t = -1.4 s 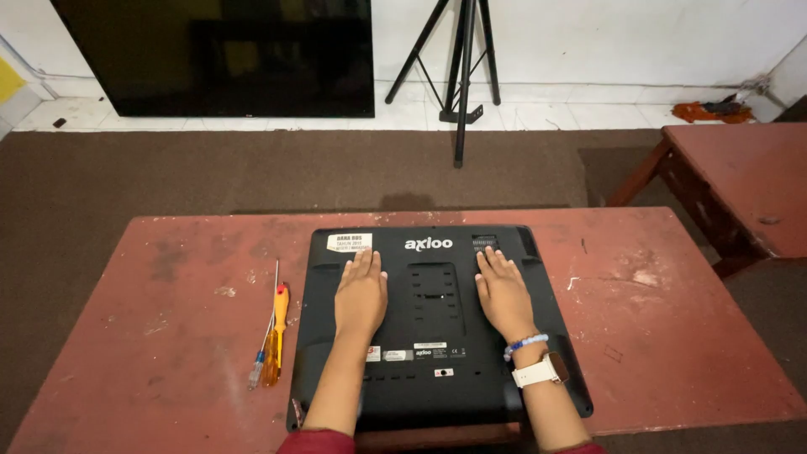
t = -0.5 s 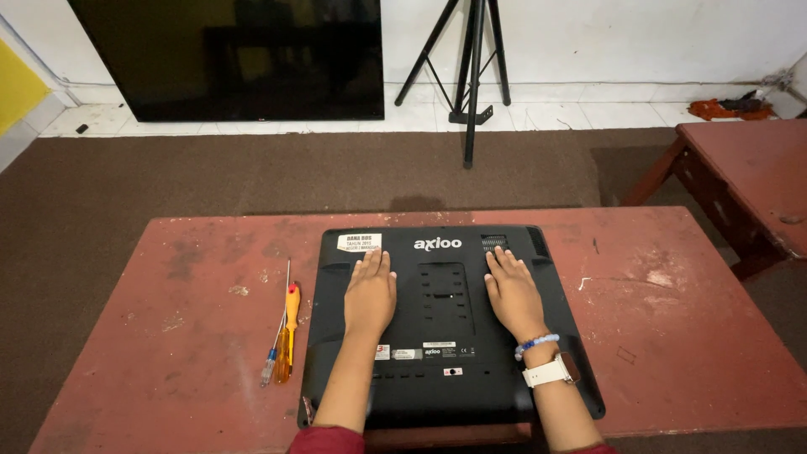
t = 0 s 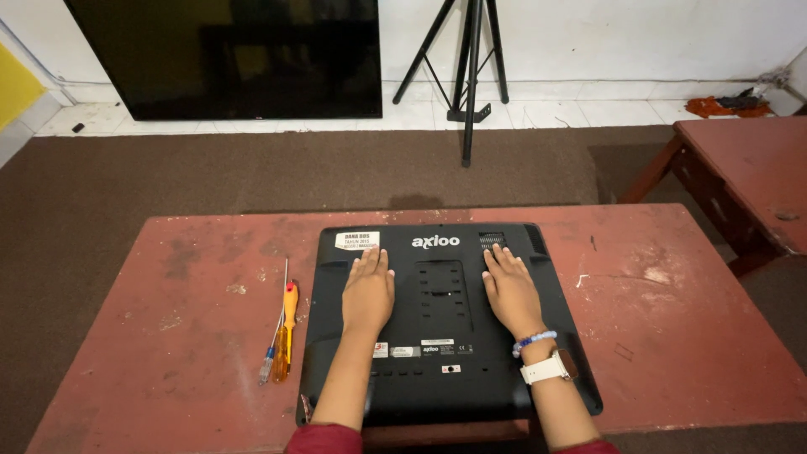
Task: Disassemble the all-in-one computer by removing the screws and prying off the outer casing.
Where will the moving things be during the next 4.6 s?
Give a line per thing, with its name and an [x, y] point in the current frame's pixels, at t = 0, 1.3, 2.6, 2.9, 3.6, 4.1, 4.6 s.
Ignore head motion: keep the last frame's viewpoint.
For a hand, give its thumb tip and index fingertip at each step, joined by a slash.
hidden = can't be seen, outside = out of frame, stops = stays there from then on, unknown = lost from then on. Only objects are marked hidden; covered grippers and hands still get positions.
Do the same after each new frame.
left hand: [391, 272]/[383, 253] [390, 270]/[384, 252] [391, 269]/[384, 250] [391, 266]/[384, 249] [391, 269]/[385, 254] [270, 364]/[259, 367] [288, 364]/[270, 364]

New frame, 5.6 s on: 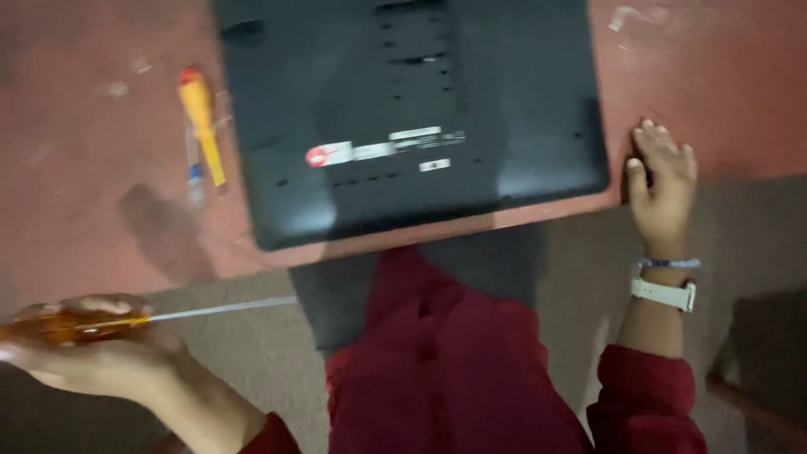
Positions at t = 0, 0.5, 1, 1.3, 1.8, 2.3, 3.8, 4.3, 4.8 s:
black Axioo all-in-one computer: [414, 76] [414, 76] [414, 76] [414, 76] [414, 76] [414, 76] [587, 76] [568, 70] [570, 69]
large screwdriver with translucent amber handle: [126, 323] [276, 342] [393, 357] [446, 364] [455, 341] [452, 343] [393, 229] [416, 153] [426, 146]
right hand: [632, 161]/[630, 129] [747, 75]/[708, 35] [745, 19]/outside [752, 13]/outside [748, 10]/outside [750, 27]/outside [497, 232]/[518, 189] [506, 240]/[503, 205] [507, 233]/[502, 202]

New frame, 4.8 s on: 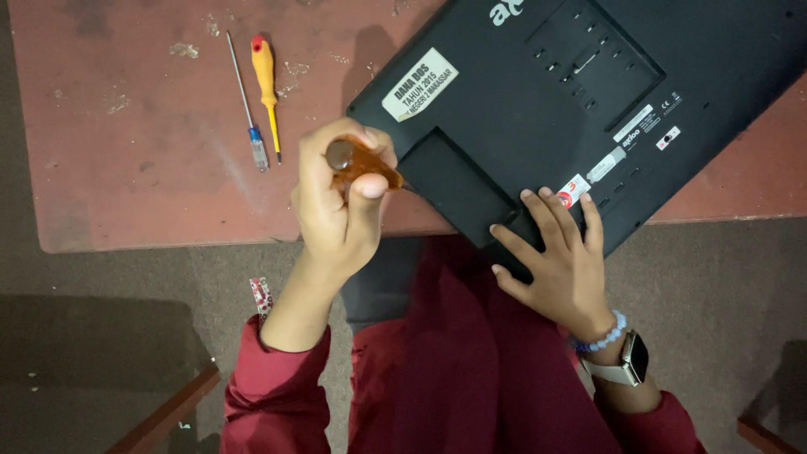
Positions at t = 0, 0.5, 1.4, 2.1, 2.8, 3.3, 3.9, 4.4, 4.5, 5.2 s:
large screwdriver with translucent amber handle: [381, 173] [386, 173] hidden [432, 194] [445, 188] [435, 176] [434, 182] [433, 189] [430, 185] [358, 156]
left hand: [381, 179]/[376, 137] [390, 177]/[383, 141] [468, 226]/[475, 169] [492, 186]/[436, 174] [462, 190]/[446, 180] [455, 194]/[434, 186] [464, 203]/[449, 192] [460, 204]/[445, 198] [451, 205]/[441, 192] [413, 175]/[409, 178]
right hand: [495, 259]/[493, 226] [493, 259]/[492, 228] [453, 197]/[431, 210] [434, 197]/[444, 190] [433, 201]/[426, 185] [439, 195]/[447, 187] [438, 199]/[441, 193] [440, 201]/[438, 190] [440, 202]/[434, 191] [465, 166]/[450, 163]

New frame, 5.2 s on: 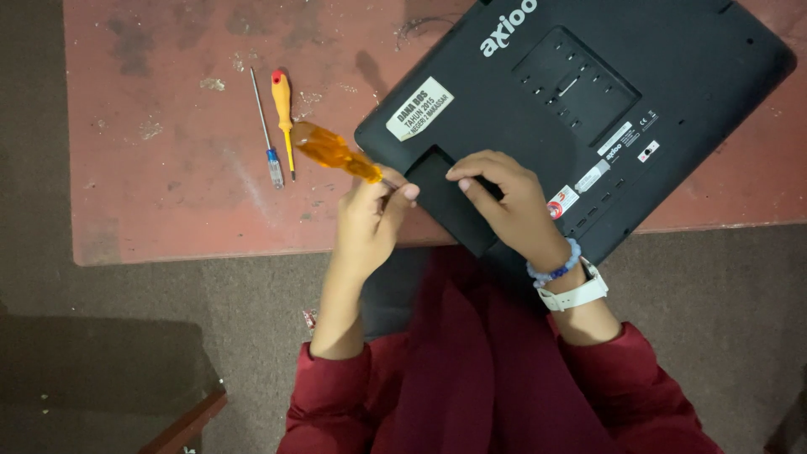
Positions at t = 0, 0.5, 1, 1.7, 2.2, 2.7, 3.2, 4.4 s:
large screwdriver with translucent amber handle: [363, 169] [399, 176] [400, 176] [437, 183] [427, 188] [423, 185] [401, 188] [108, 409]
left hand: [412, 185]/[409, 189] [434, 190]/[422, 191] [436, 191]/[426, 189] [457, 197]/[436, 198] [449, 205]/[424, 207] [450, 198]/[436, 197] [442, 197]/[428, 191] [143, 361]/[155, 361]
right hand: [460, 178]/[446, 175] [454, 188]/[445, 182] [451, 188]/[446, 182] [437, 207]/[440, 206] [443, 202]/[433, 190] [459, 183]/[441, 181] [449, 194]/[439, 189] [217, 222]/[230, 221]

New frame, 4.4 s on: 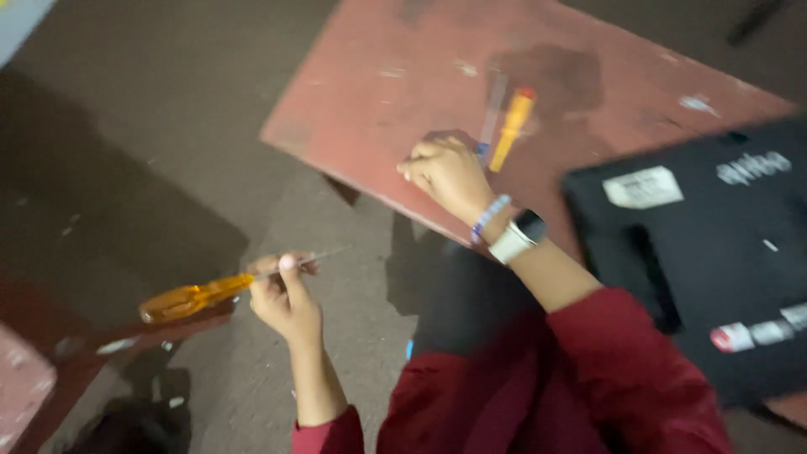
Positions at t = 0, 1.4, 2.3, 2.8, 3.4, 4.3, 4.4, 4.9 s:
black Axioo all-in-one computer: [738, 259] [736, 257] [770, 245] [769, 183] [745, 189] [775, 198] stops
large screwdriver with translucent amber handle: [233, 284] [700, 387] [610, 205] [627, 197] [629, 219] [630, 285] [633, 280] [649, 290]
left hand: [285, 258]/[289, 264] [744, 432]/[742, 393] [636, 220]/[622, 192] [661, 222]/[659, 238] [662, 247]/[644, 269] [669, 307]/[647, 307] [668, 305]/[648, 304] [677, 315]/[650, 309]
right hand: [404, 175]/[414, 181] outside [716, 375]/[767, 370] [741, 332]/[767, 314] [730, 336]/[785, 320] [758, 348]/[786, 321] stops

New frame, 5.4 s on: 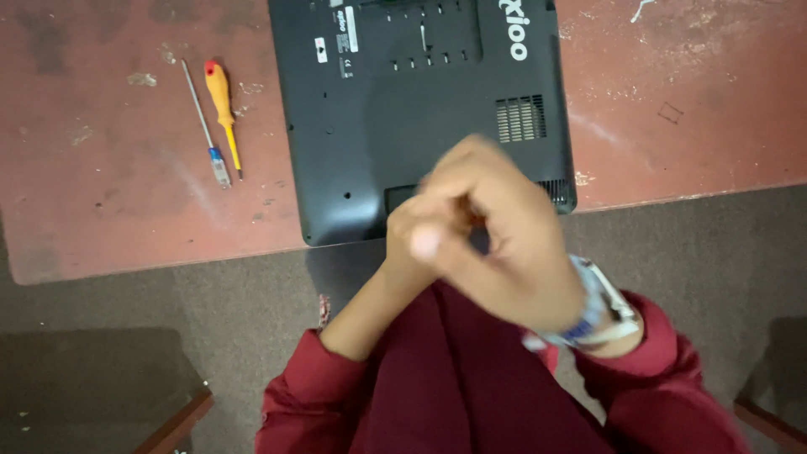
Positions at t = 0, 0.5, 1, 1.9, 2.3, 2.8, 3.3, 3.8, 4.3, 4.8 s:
large screwdriver with translucent amber handle: [469, 217] [479, 206] [471, 204] [461, 215] [471, 201] [471, 210] [468, 212] [440, 190] [394, 178] [247, 197]
left hand: [461, 219]/[456, 233] [471, 215]/[457, 214] [478, 211]/[457, 216] [471, 224]/[462, 215] [470, 230]/[462, 219] [464, 222]/[461, 219] [458, 221]/[447, 222] [457, 220]/[436, 224] [447, 213]/[432, 215] [364, 205]/[365, 214]
right hand: [418, 225]/[425, 223] [569, 131]/[463, 91] [450, 211]/[457, 203] [441, 233]/[436, 217] [451, 222]/[447, 222] [446, 228]/[451, 222] [447, 235]/[437, 225] [496, 200]/[456, 168] [535, 165]/[517, 156] [408, 233]/[407, 214]

